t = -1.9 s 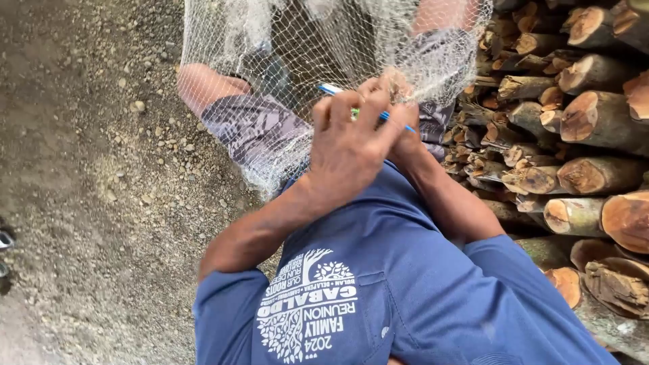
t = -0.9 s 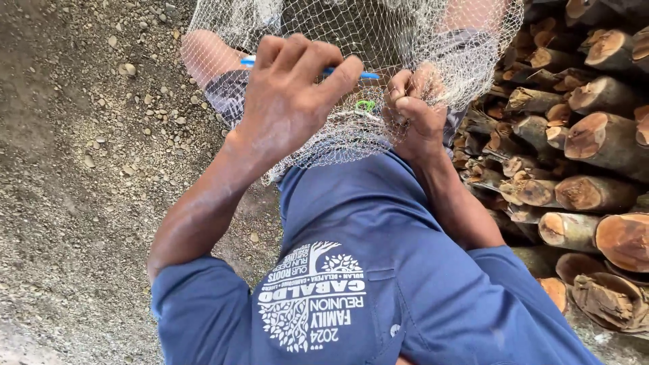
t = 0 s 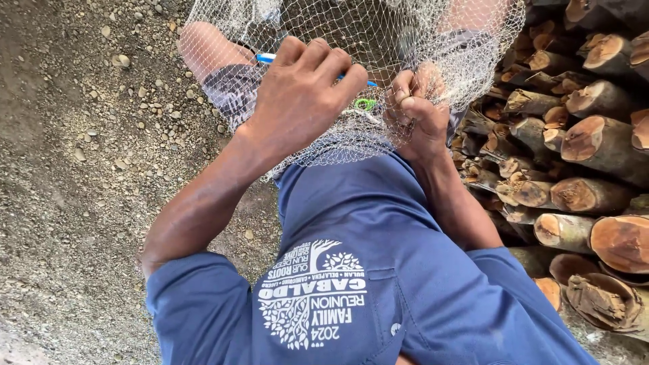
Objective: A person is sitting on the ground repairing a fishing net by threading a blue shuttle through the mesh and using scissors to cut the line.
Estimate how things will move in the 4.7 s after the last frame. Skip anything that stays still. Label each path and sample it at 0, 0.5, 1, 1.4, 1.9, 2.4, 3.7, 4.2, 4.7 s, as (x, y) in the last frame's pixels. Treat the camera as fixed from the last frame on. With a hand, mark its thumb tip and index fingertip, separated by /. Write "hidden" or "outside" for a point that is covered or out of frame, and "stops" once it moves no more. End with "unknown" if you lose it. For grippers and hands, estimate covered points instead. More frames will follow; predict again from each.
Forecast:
blue netting shuttle: (316, 71) (348, 159) (353, 173) (351, 176) (352, 180) (347, 225) (271, 219) (377, 111) (349, 87)
white fishing net: (373, 59) (370, 67) (370, 70) (371, 70) (371, 69) (370, 73) (368, 74) (371, 72) (381, 67)
left hand: (347, 63)/(348, 76) (376, 175)/(391, 170) (379, 179)/(388, 187) (379, 187)/(387, 191) (380, 192)/(386, 196) (332, 269)/(359, 264) (274, 212)/(304, 212) (373, 114)/(378, 107) (374, 85)/(379, 84)
right hand: (400, 102)/(401, 99) (398, 106)/(400, 100) (394, 112)/(397, 106) (400, 119)/(399, 111) (394, 124)/(399, 110) (395, 123)/(401, 112) (402, 112)/(405, 105) (409, 108)/(410, 104) (404, 103)/(402, 93)

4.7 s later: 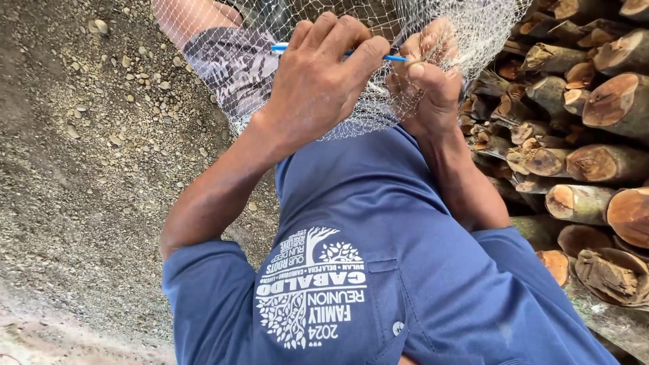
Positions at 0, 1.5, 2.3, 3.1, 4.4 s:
blue netting shuttle: (343, 54) (391, 65) (449, 164) (369, 125) (295, 149)
white fishing net: (380, 25) (369, 12) (362, 37) (356, 32) (368, 38)
left hand: (372, 50)/(378, 49) (414, 60)/(417, 46) (464, 231)/(480, 234) (367, 104)/(351, 83) (319, 133)/(321, 104)
right hand: (407, 69)/(405, 57) (403, 68)/(411, 29) (396, 78)/(402, 68) (406, 62)/(397, 61) (400, 71)/(415, 51)

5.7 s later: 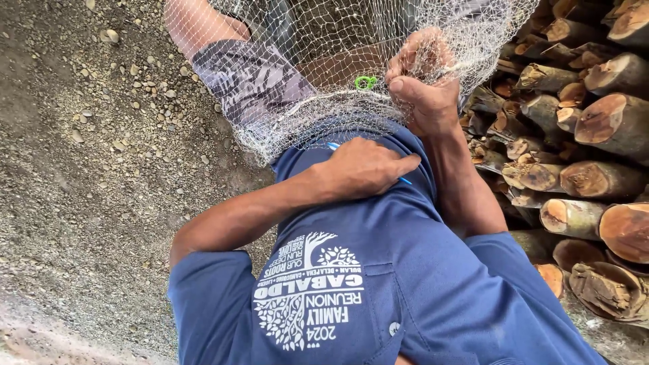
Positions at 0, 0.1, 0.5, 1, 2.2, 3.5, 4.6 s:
blue netting shuttle: (370, 164) (372, 162) (383, 164) (368, 178) hidden (386, 78) (379, 70)
white fishing net: (365, 53) (364, 52) (363, 50) (368, 46) (368, 30) stops
left hand: (398, 170)/(413, 162) (402, 167)/(404, 165) (406, 177)/(403, 176) (386, 184)/(415, 177) (282, 97)/(298, 95) (382, 89)/(392, 68) (365, 74)/(378, 62)
right hand: (388, 80)/(407, 54) (391, 76)/(405, 50) (393, 81)/(390, 85) (419, 64)/(407, 55) (447, 46)/(436, 49) (423, 59)/(426, 53) (423, 61)/(422, 55)

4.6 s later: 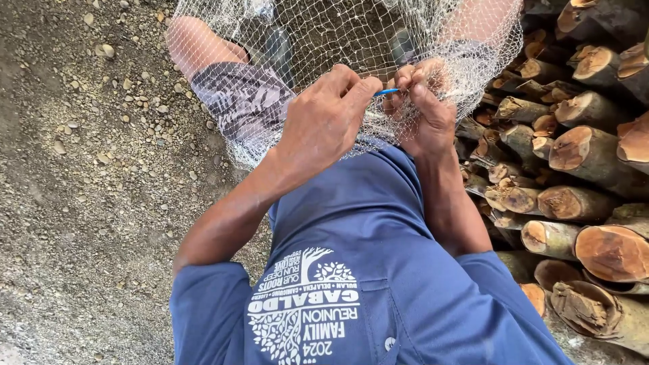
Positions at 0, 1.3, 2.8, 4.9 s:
blue netting shuttle: (377, 93) (381, 104) (390, 89) hidden
white fishing net: (363, 56) (359, 58) (353, 51) (355, 69)
left hand: (364, 97)/(376, 87) (380, 111)/(383, 104) (385, 97)/(381, 68) (318, 32)/(321, 19)
right hand: (417, 88)/(416, 82) (409, 87)/(412, 80) (407, 90)/(400, 78) (406, 94)/(411, 87)

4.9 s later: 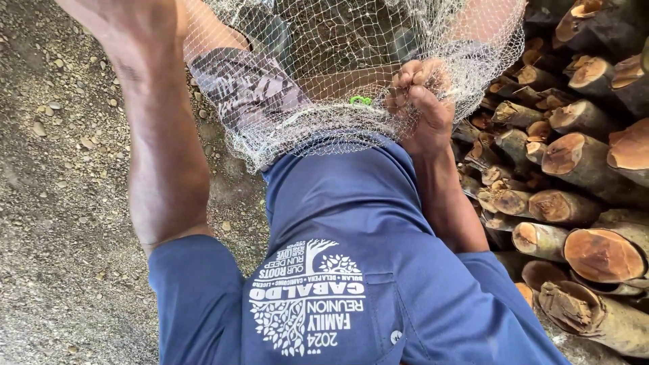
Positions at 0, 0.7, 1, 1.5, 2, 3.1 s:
blue netting shuttle: hidden hidden (520, 198) (392, 142) (401, 134) (235, 56)
left hand: (334, 17)/(340, 3) (564, 193)/(578, 197) (514, 235)/(521, 239) (400, 123)/(403, 109) (405, 111)/(405, 103) (199, 17)/outside
right hand: (412, 89)/(417, 82) (400, 82)/(411, 78) (405, 89)/(417, 79) (427, 76)/(409, 79) (429, 75)/(407, 78) (423, 79)/(406, 74)

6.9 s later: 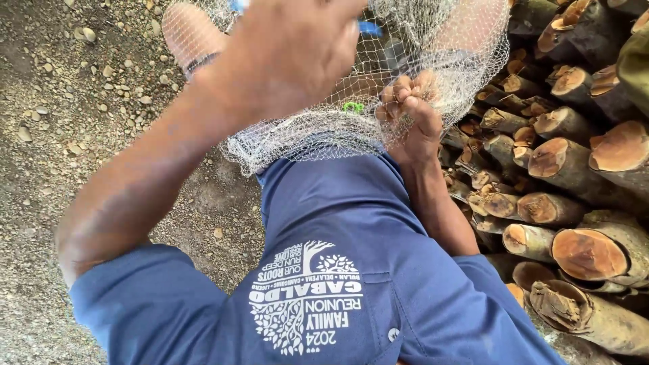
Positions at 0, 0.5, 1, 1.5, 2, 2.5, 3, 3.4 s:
blue netting shuttle: (309, 17) (367, 91) (365, 86) (374, 85) (385, 133) (336, 137) (375, 184) (370, 165)
white fishing net: (370, 69) (358, 53) (356, 45) (350, 47) (350, 64) stops
left hand: (359, 28)/(358, 14) (362, 91)/(366, 82) (366, 90)/(369, 76) (391, 93)/(407, 76) (376, 166)/(398, 160) (337, 139)/(351, 133) (351, 222)/(387, 214) (366, 139)/(356, 129)
right hand: (404, 100)/(414, 96) (398, 94)/(395, 91) (389, 96)/(391, 89) (388, 100)/(377, 89) (382, 107)/(377, 99) (379, 100)/(378, 92) (377, 101)/(376, 93) (381, 98)/(383, 90)

